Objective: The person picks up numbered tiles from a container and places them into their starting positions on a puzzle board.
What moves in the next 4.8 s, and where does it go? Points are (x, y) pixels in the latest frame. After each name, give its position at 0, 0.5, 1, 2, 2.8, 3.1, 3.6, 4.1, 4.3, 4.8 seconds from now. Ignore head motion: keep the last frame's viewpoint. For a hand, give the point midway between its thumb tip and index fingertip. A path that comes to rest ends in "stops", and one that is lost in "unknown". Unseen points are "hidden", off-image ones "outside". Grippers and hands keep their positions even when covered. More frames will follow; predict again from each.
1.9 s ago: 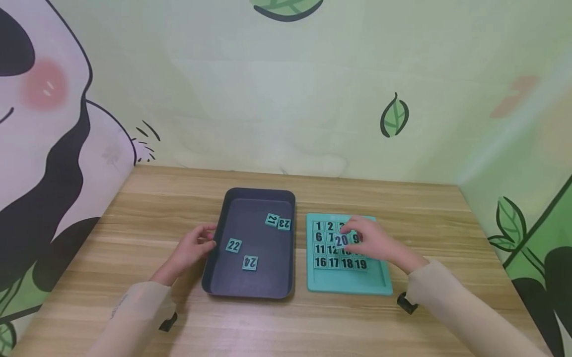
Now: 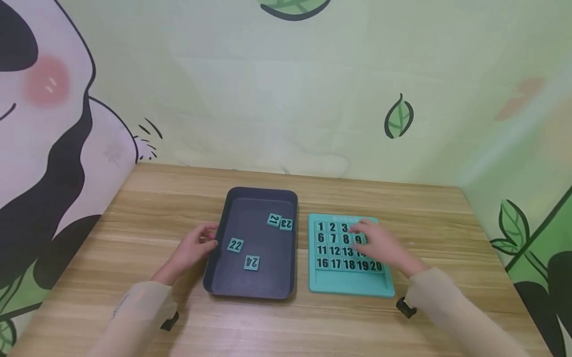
teal number tile 21: (273, 219) (273, 219) (273, 222) (268, 225) (265, 228) (267, 229) (280, 233) (309, 247) (317, 260) (324, 276)
right hand: (340, 234) (290, 221) (270, 220) (262, 223) (261, 223) (264, 224) (278, 229) (304, 243) (310, 253) (316, 268)

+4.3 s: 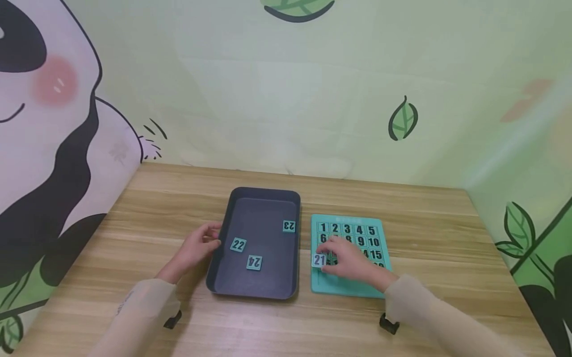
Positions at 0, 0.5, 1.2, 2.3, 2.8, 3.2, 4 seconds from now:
teal number tile 21: (319, 261) (326, 277) stops
right hand: (313, 254) (318, 269) (315, 261) (254, 232) (234, 229) (234, 238) (242, 236)

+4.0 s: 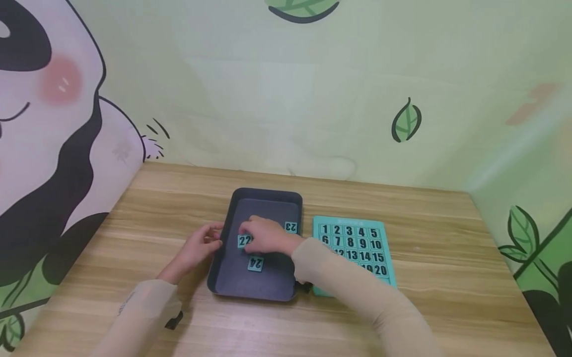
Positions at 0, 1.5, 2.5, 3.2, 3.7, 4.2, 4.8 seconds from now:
teal number tile 22: (245, 241) (341, 277) stops
teal number tile 23: (290, 227) (290, 227) (290, 227) (290, 227) (290, 229) (288, 230) (273, 244)
right hand: (243, 236) (332, 270) (327, 265) (289, 223) (279, 223) (281, 225) (265, 237)

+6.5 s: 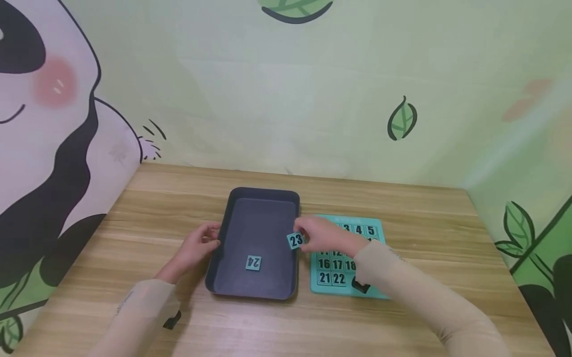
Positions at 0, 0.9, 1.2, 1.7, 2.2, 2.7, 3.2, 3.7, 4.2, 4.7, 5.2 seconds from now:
teal number tile 23: (296, 240) (347, 266) (353, 276) stops
teal number tile 24: (254, 263) (254, 263) (254, 263) (254, 263) (254, 263) (254, 263) (254, 263) (254, 264) (252, 268) (257, 272) (255, 276)
right hand: (294, 237) (341, 261) (347, 270) (346, 272) (341, 267) (308, 249) (270, 249) (253, 256) (254, 259) (259, 267) (255, 266)

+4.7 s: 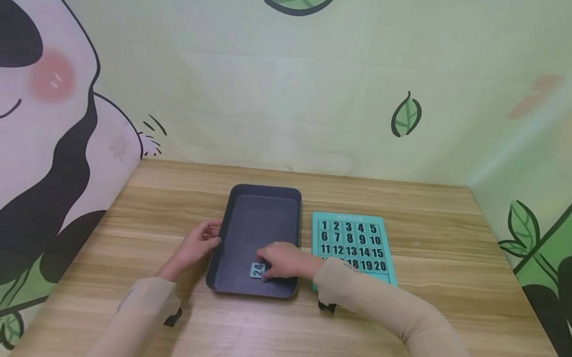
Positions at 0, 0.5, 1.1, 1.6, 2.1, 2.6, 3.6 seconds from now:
teal number tile 24: (257, 270) (256, 273) (262, 263) (309, 251) (352, 262) (373, 275) (368, 278)
right hand: (259, 264) (255, 264) (263, 255) (306, 245) (344, 255) (365, 267) (359, 271)

